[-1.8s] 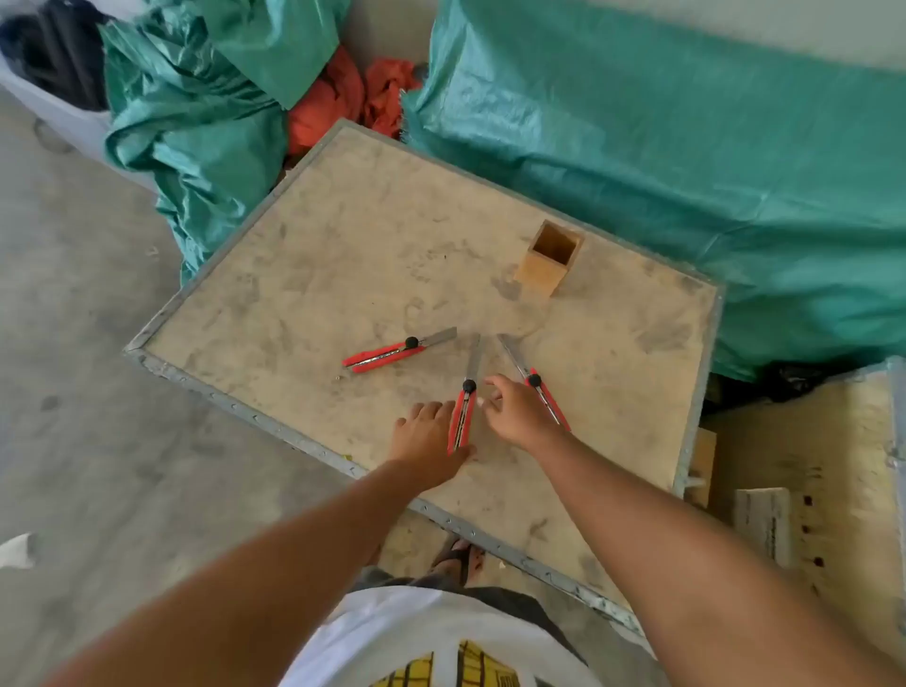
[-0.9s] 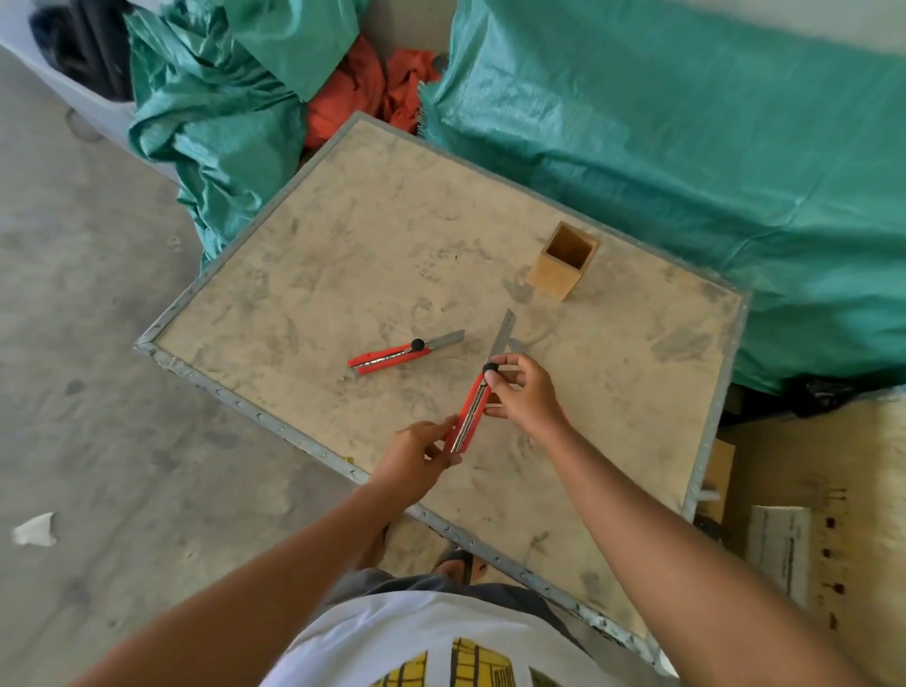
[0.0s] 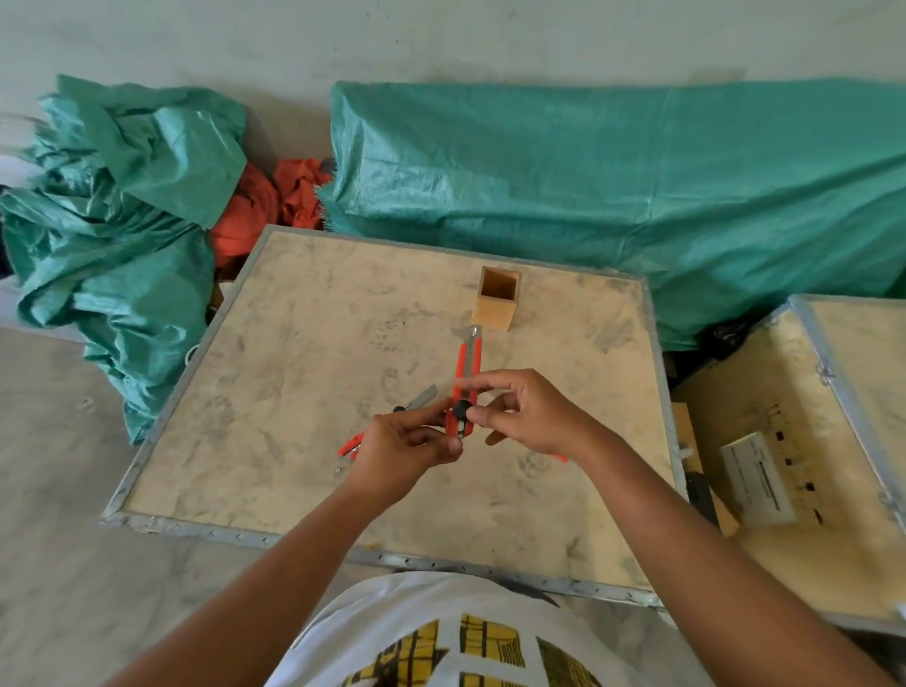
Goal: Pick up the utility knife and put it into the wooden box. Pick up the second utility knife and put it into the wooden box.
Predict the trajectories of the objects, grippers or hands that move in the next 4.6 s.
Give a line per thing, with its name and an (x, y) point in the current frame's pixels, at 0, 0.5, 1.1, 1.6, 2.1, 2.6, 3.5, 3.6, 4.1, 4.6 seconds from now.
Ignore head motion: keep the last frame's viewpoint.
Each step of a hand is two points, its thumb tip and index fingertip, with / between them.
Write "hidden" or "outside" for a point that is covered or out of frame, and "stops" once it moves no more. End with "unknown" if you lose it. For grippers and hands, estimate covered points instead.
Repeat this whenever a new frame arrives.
red utility knife: (466, 382) (473, 366) (512, 316) (528, 250) (511, 278) stops
red utility knife: (354, 443) (354, 443) (354, 443) (354, 443) (354, 443) (354, 443) (365, 423) (366, 423) (397, 387) (492, 322)
left hand: (457, 447)/(455, 401) (463, 432)/(462, 385) (499, 374)/(499, 328) (498, 285)/(485, 260) (497, 294)/(488, 270) (479, 304)/(470, 289) (366, 457)/(367, 440) (365, 460)/(369, 444) (396, 425)/(394, 400) (481, 379)/(476, 345)
right hand: (469, 412)/(453, 390) (464, 399)/(475, 386) (519, 318)/(514, 311) (532, 255)/(531, 239) (522, 275)/(518, 264) (511, 302)/(510, 286) (393, 422)/(398, 408) (394, 420)/(396, 411) (431, 371)/(431, 366) (492, 339)/(485, 331)

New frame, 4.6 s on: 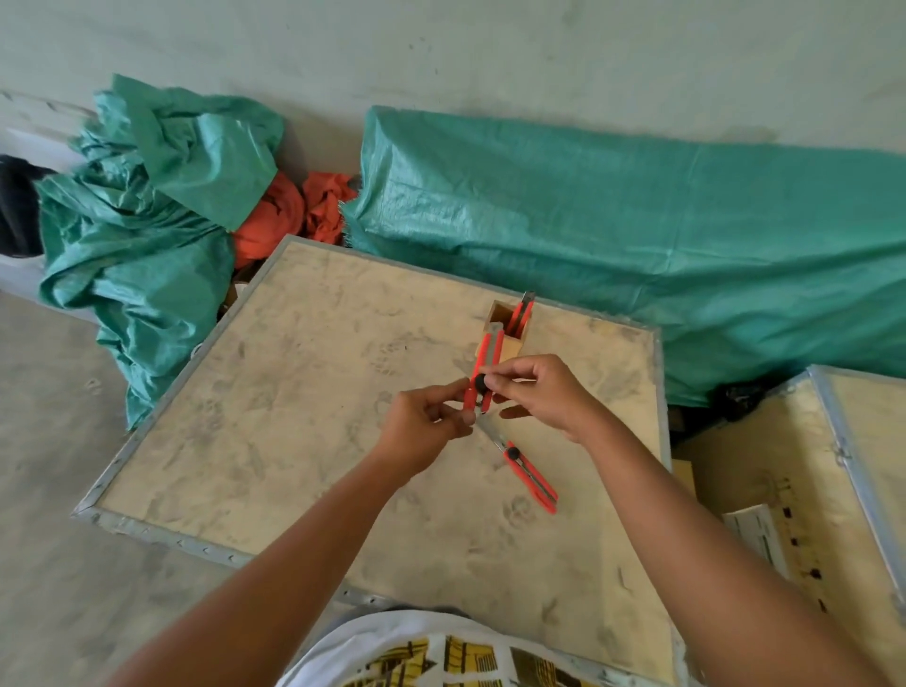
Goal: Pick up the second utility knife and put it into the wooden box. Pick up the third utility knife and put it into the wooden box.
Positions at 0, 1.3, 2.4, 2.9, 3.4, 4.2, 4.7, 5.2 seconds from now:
red utility knife: (484, 370) (514, 340) (502, 313) (510, 310) stops
red utility knife: (524, 469) (524, 469) (524, 469) (524, 469) (527, 470) (518, 409) (480, 397) (475, 378)
left hand: (470, 422)/(470, 386) (488, 394)/(495, 357) (497, 335)/(489, 310) (501, 383)/(485, 361) (529, 496)/(537, 478) (509, 451)/(508, 433) (459, 435)/(466, 417) (447, 420)/(460, 402)
right hand: (487, 382)/(480, 373) (506, 352)/(507, 347) (514, 311)/(508, 300) (538, 364)/(535, 351) (524, 457)/(507, 447) (528, 388)/(516, 375) (486, 409)/(475, 396) (470, 410)/(457, 388)

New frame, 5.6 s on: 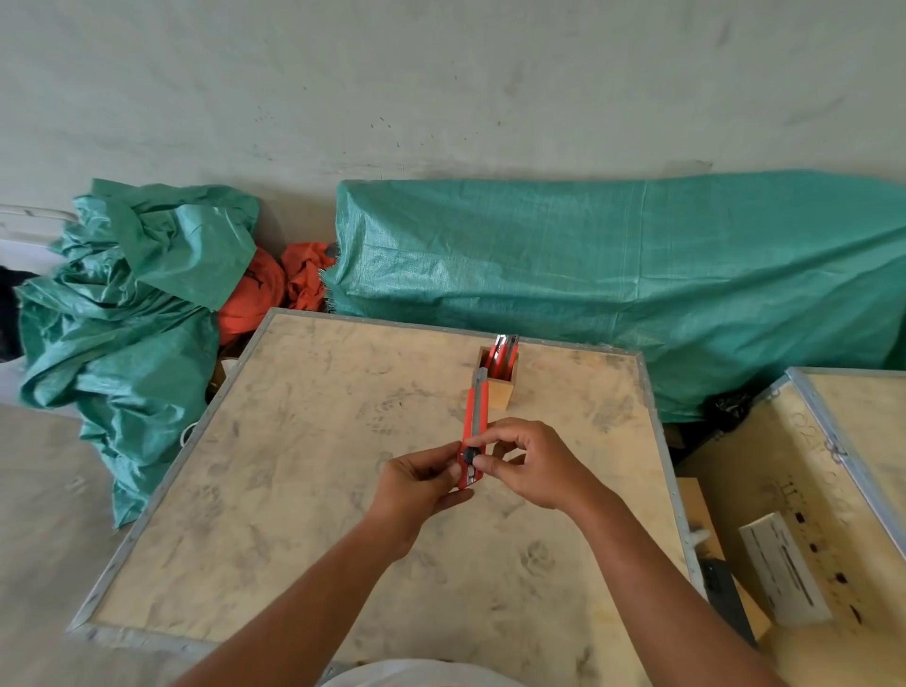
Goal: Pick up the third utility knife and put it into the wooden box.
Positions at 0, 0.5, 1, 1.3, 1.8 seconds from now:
red utility knife: (474, 424) (504, 414) (516, 374) (518, 332) (508, 354)
left hand: (458, 473)/(467, 450) (492, 463)/(497, 438) (495, 407)/(500, 386) (498, 366)/(503, 347) (499, 379)/(481, 361)
right hand: (475, 462)/(466, 441) (498, 451)/(510, 439) (526, 379)/(518, 364) (525, 343)/(518, 330) (517, 372)/(507, 355)

